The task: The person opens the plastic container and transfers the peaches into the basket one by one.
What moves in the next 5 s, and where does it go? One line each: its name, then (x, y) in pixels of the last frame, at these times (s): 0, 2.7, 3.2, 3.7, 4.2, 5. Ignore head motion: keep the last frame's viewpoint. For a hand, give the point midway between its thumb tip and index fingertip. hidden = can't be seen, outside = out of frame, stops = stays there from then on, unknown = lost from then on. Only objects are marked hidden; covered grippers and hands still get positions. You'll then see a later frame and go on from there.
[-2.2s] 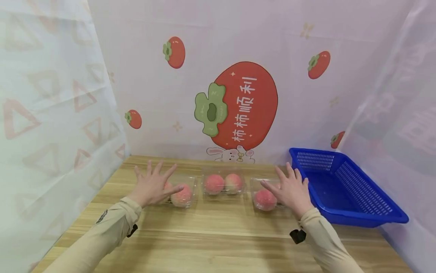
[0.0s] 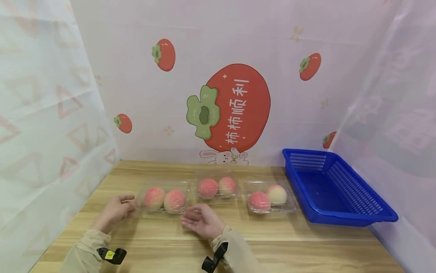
clear plastic clamshell container: (164, 199) (207, 230) stops
left hand: (133, 202) (177, 240) (181, 232) (187, 234) stops
right hand: (187, 211) (236, 245) (227, 224) (210, 234) stops

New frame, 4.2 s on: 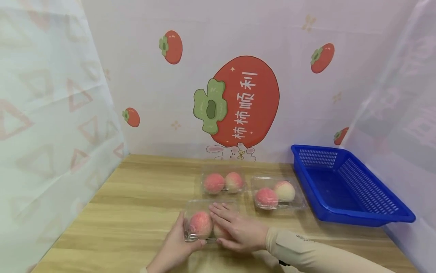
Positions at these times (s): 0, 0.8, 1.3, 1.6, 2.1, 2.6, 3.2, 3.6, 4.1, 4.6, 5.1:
right hand: (214, 229) (212, 231) (210, 230) (210, 229) (211, 227) (211, 225) (211, 224) (211, 224) (211, 223) (214, 212) (213, 204)

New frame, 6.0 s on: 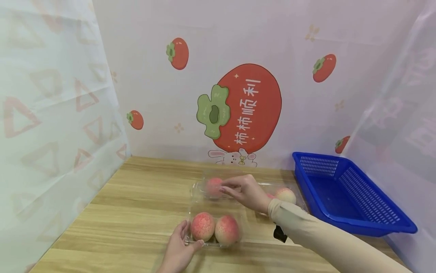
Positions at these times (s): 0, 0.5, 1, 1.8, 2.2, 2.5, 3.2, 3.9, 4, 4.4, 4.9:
right hand: (220, 191) (221, 172) (234, 171) (253, 205) (237, 213) (235, 216) (227, 223) (223, 227) (223, 228) stops

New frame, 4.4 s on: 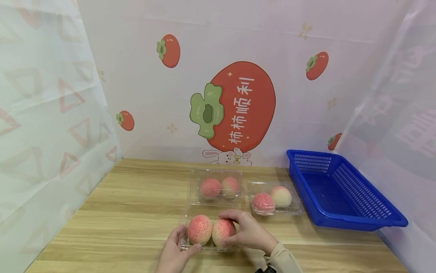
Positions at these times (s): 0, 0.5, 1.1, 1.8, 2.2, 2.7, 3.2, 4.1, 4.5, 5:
pink and cream peach: (223, 233) (223, 234) (222, 233) (223, 225) (225, 221) (230, 213) (238, 206) (275, 192) (306, 188) (335, 193)
right hand: (219, 232) (217, 232) (217, 232) (220, 224) (222, 220) (228, 212) (237, 204) (278, 190) (311, 186) (341, 190)

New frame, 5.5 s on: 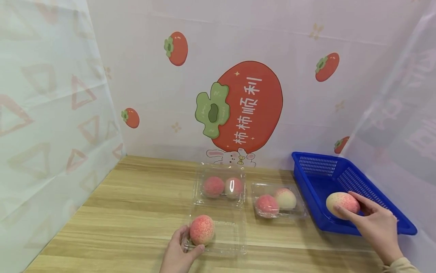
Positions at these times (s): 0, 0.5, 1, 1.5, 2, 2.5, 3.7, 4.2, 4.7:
pink and cream peach: (343, 205) (340, 205) (339, 206) (338, 206) (338, 207) (340, 181) stops
right hand: (347, 202) (344, 201) (342, 202) (342, 202) (344, 203) (346, 196) (244, 212) (216, 219) (205, 225)

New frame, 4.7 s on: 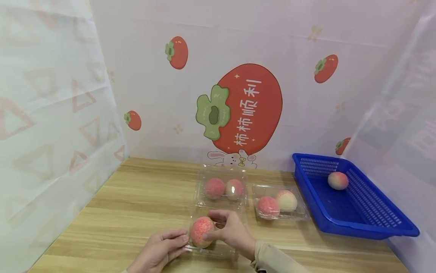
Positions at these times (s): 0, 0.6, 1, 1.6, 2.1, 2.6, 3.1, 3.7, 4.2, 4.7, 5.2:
mostly pink peach: (202, 231) (203, 231) (203, 231) (206, 228) (209, 223) (215, 219) (227, 212) (252, 199) (266, 194) (275, 196) (285, 194)
right hand: (205, 225) (199, 228) (200, 228) (204, 225) (207, 220) (214, 216) (228, 210) (255, 196) (269, 191) (279, 193) (292, 190)

